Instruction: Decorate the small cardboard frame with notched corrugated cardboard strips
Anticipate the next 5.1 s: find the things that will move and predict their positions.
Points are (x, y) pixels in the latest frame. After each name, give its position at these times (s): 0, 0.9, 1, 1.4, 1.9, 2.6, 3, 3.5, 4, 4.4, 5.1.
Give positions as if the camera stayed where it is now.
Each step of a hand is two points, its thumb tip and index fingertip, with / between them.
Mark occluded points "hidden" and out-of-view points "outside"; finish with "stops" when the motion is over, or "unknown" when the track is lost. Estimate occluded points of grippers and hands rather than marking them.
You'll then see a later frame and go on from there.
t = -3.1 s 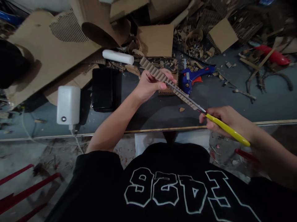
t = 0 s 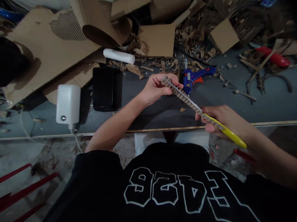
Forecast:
scissors with red and yellow handles: (203, 113) (199, 110) (200, 110) (195, 87) (186, 80) (227, 76) (228, 84) (234, 80) stops
corrugated cardboard strip: (186, 100) (188, 102) (189, 101) (174, 68) (172, 78) (161, 81) (162, 87) (166, 80) (170, 74) stops
thin corrugated cardboard strip: hidden hidden hidden hidden (171, 55) (162, 47) stops
left hand: (174, 92)/(173, 86) (175, 93)/(174, 87) (175, 93)/(174, 88) (154, 55)/(163, 62) (161, 56)/(161, 72) (162, 64)/(156, 74) (162, 82)/(159, 85) (163, 77)/(162, 78) (167, 75)/(164, 76) (167, 72)/(168, 72) (167, 77)/(166, 78)
right hand: (202, 126)/(200, 123) (192, 121)/(197, 118) (187, 121)/(198, 120) (175, 93)/(203, 97) (176, 82)/(194, 91) (214, 73)/(231, 85) (215, 84)/(234, 90) (211, 66)/(209, 64) (173, 74)/(170, 74) (170, 72)/(169, 74) (175, 73)/(174, 74)

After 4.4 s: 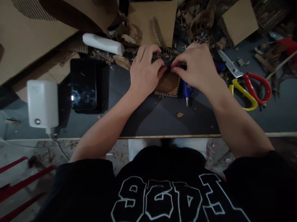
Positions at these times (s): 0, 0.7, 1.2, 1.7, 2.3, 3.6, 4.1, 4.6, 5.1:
left hand: (165, 67)/(166, 67) (164, 73)/(163, 74) (156, 60)/(155, 53) (153, 63)/(155, 58) (145, 56)/(148, 47) (165, 70)/(165, 63) (161, 75)/(163, 68) (160, 75)/(161, 73) (158, 74)/(159, 72)
right hand: (168, 68)/(168, 70) (174, 70)/(173, 70) (184, 53)/(177, 56) (180, 56)/(178, 50) (182, 52)/(187, 57) (172, 71)/(173, 68) (170, 74)/(169, 78) (170, 73)/(170, 74) (171, 69)/(178, 75)

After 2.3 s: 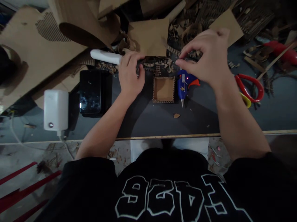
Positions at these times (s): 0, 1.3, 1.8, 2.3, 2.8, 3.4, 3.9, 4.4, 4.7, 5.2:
scissors with red and yellow handles: (246, 89) (246, 89) (246, 89) (246, 89) (246, 89) (246, 89) (246, 89) (230, 83) (235, 82) (265, 75)
corrugated cardboard strip: hidden (165, 73) (163, 77) (163, 77) (165, 77) (165, 76) (164, 78) (165, 74) (167, 67) (165, 55)
left hand: (143, 65)/(145, 57) (159, 76)/(160, 69) (158, 80)/(159, 74) (158, 81)/(158, 78) (155, 80)/(157, 78) (156, 80)/(157, 77) (163, 80)/(164, 78) (163, 76)/(162, 77) (161, 73)/(161, 72) (153, 64)/(150, 61)
right hand: (174, 60)/(179, 64) (167, 76)/(168, 73) (165, 79)/(165, 82) (166, 78)/(165, 79) (165, 75)/(172, 79) (166, 77)/(173, 81) (161, 80)/(163, 82) (227, 96)/(240, 90) (235, 98)/(249, 89) (233, 78)/(236, 93)

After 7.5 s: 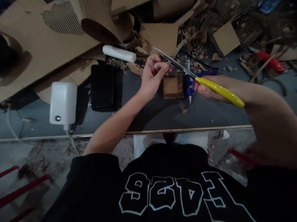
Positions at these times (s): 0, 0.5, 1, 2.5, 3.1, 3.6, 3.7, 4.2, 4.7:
scissors with red and yellow handles: (197, 78) (197, 77) (194, 73) (244, 81) stops
blue hot glue gun: (194, 76) (194, 76) (194, 76) (219, 52) (239, 33) (236, 34) (220, 42) (199, 77) (194, 76)
small square cardboard frame: (173, 87) (173, 87) (173, 87) (173, 87) (176, 88) (179, 88) (180, 87) hidden hidden
corrugated cardboard strip: (170, 62) (168, 66) (165, 63) hidden hidden hidden hidden (168, 68) (176, 83)
left hand: (167, 65)/(160, 63) (167, 64)/(159, 64) (164, 60)/(160, 64) (161, 78)/(160, 76) (166, 87)/(159, 81) (165, 81)/(155, 82) (160, 77)/(153, 80) (186, 93)/(177, 72) (194, 88)/(193, 85)
right hand: (198, 90)/(201, 94) (186, 80)/(203, 92) (181, 76)/(197, 87) (204, 67)/(206, 54) (219, 56)/(208, 43) (223, 50)/(200, 51) (217, 48)/(193, 60) (187, 89)/(175, 86) (186, 92)/(172, 82)

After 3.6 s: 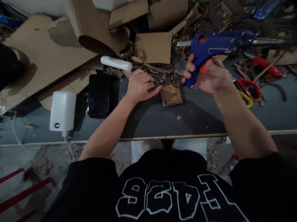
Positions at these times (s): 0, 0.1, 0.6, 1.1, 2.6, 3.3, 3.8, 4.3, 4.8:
blue hot glue gun: (216, 48) (203, 54) (186, 87) (183, 85) (182, 80) (183, 83) (183, 81) (182, 81) (183, 78)
corrugated cardboard strip: hidden hidden (159, 77) (167, 92) (162, 78) (167, 87) (169, 87) (175, 92) (170, 87)
left hand: (160, 88)/(151, 89) (155, 84)/(149, 87) (177, 101)/(169, 80) (183, 97)/(184, 93) (182, 98)/(178, 80) (183, 101)/(183, 88) (178, 96)/(183, 86) (178, 93)/(176, 93) (175, 93)/(176, 86)
right hand: (207, 61)/(189, 61) (202, 59)/(183, 68) (177, 97)/(168, 93) (177, 100)/(165, 89) (173, 95)/(169, 86) (173, 98)/(165, 90) (172, 96)/(164, 85) (171, 96)/(163, 81) (175, 89)/(168, 85)

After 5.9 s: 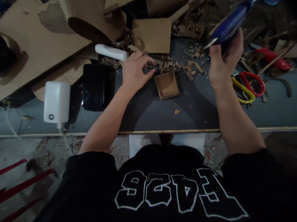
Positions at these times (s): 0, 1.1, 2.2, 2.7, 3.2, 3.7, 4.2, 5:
blue hot glue gun: hidden (190, 57) (181, 60) (183, 60) (190, 57) (197, 52) (200, 53) (197, 55)
left hand: (156, 67)/(149, 68) (161, 84)/(156, 75) (164, 88)/(159, 79) stops

